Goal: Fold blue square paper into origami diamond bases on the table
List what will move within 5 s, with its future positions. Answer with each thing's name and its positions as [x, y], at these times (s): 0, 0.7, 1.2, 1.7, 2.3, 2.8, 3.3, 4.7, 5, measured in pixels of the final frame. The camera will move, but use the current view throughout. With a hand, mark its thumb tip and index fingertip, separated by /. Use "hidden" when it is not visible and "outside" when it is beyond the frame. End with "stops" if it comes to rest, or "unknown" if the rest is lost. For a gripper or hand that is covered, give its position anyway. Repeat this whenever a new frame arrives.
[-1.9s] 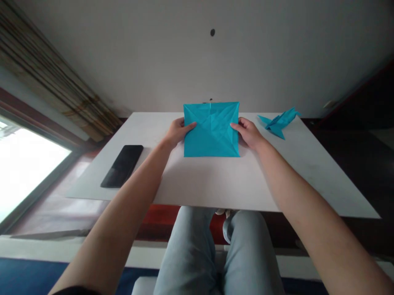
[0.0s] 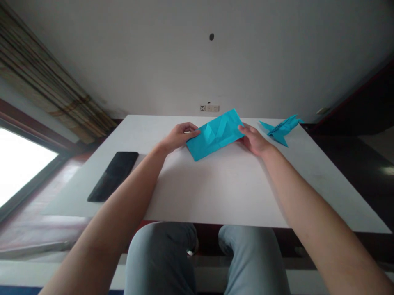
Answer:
blue square origami paper: [215, 135] [215, 137] [215, 141] [214, 137] [215, 140] [216, 136] [211, 151] [213, 125] [209, 126]
left hand: [204, 134]/[197, 134] [211, 130]/[209, 122] [211, 125]/[203, 127] [212, 126]/[202, 134] [207, 125]/[202, 132] [201, 130]/[204, 133] [209, 145]/[212, 130] [200, 125]/[198, 127] [196, 133]/[199, 134]
right hand: [237, 124]/[231, 126] [223, 139]/[221, 123] [220, 132]/[228, 139] [222, 132]/[227, 138] [224, 134]/[227, 137] [226, 131]/[228, 132] [219, 142]/[216, 141] [229, 131]/[236, 113] [226, 140]/[228, 121]

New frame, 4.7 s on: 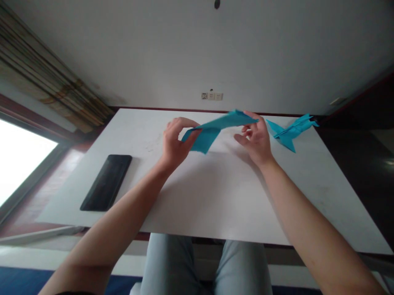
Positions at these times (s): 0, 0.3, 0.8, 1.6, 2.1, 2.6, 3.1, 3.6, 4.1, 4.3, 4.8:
blue square origami paper: [214, 128] [209, 127] [210, 138] [211, 140] [214, 147] [215, 158] [217, 166] [214, 162] [217, 166] [220, 154] [217, 146]
left hand: [199, 129]/[197, 130] [194, 134]/[197, 136] [207, 152]/[208, 149] [205, 144]/[196, 140] [204, 146]/[198, 137] [209, 152]/[207, 142] [211, 172]/[213, 153] [207, 164]/[205, 143] [211, 161]/[207, 153] [212, 148]/[206, 145] [200, 147]/[207, 146]
right hand: [231, 136]/[241, 112] [227, 143]/[230, 121] [222, 150]/[225, 149] [220, 158]/[216, 151] [221, 149]/[222, 127] [223, 150]/[229, 143] [221, 151]/[223, 140] [221, 158]/[219, 142] [220, 163]/[227, 149] [224, 148]/[228, 135] [223, 154]/[220, 149]

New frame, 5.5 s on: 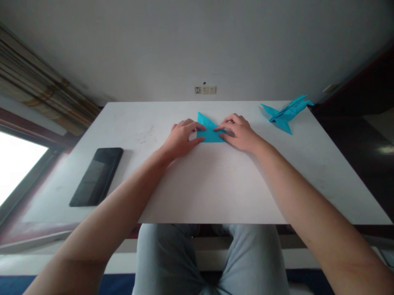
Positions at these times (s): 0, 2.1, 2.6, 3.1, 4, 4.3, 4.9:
blue square origami paper: [209, 131] [212, 125] [214, 123] [211, 125] [212, 125] [216, 123] [212, 138]
left hand: [202, 138]/[205, 131] [204, 113]/[196, 129] [201, 117]/[197, 116] [200, 115]/[195, 119] [201, 117]/[198, 121] [203, 117]/[198, 121] [202, 113]/[205, 122]
right hand: [218, 135]/[213, 129] [212, 121]/[216, 135] [219, 114]/[220, 127] [216, 124]/[218, 125] [220, 117]/[221, 125] [215, 126]/[214, 121] [215, 129]/[211, 127]

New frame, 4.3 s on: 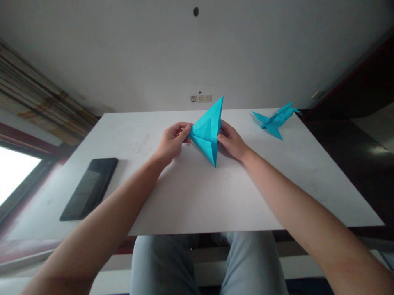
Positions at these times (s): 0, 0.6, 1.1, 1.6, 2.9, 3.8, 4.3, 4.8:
blue square origami paper: [209, 132] [206, 146] [196, 142] [196, 132] [204, 130] [198, 137] [200, 141] [203, 146]
left hand: [196, 126]/[192, 130] [195, 123]/[199, 130] [193, 126]/[188, 125] [197, 128]/[188, 127] [201, 143]/[199, 127] [195, 138]/[191, 134] [199, 149]/[199, 136] [195, 151]/[208, 148]
right hand: [207, 134]/[208, 129] [209, 137]/[204, 135] [207, 131]/[201, 135] [204, 138]/[203, 129] [211, 134]/[211, 120] [210, 137]/[208, 128] [213, 143]/[209, 134] [216, 150]/[213, 148]

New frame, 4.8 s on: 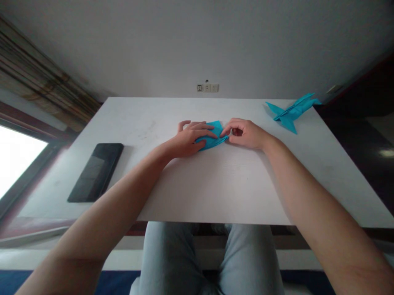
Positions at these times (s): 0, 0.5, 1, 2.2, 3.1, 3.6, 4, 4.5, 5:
blue square origami paper: [211, 136] [213, 135] [214, 137] [215, 139] [217, 146] [217, 148] [216, 147] [214, 140] [213, 136]
left hand: [202, 141]/[216, 139] [212, 150]/[213, 138] [211, 140]/[210, 143] [208, 139]/[206, 123] [210, 144]/[208, 136] [210, 144]/[212, 144] [207, 140]/[200, 130] [213, 153]/[211, 138] [209, 143]/[210, 144]
right hand: [225, 141]/[222, 139] [226, 142]/[224, 135] [217, 135]/[224, 136] [218, 143]/[213, 122] [216, 139]/[221, 135] [221, 142]/[222, 140] [218, 146]/[214, 134] [212, 137]/[214, 137] [219, 157]/[213, 140]

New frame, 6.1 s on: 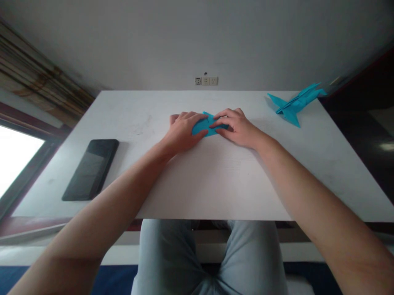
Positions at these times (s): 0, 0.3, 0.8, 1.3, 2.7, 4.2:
blue square origami paper: [206, 125] [205, 125] [213, 137] [218, 136] [216, 137] [219, 137]
left hand: [206, 131]/[209, 121] [206, 130]/[208, 120] [209, 140]/[204, 119] [208, 139]/[208, 130] [200, 134]/[210, 128] [211, 141]/[211, 138]
right hand: [214, 130]/[209, 130] [214, 132]/[207, 130] [213, 141]/[216, 139] [214, 135]/[208, 122] [214, 127]/[220, 132] [220, 133]/[222, 131]

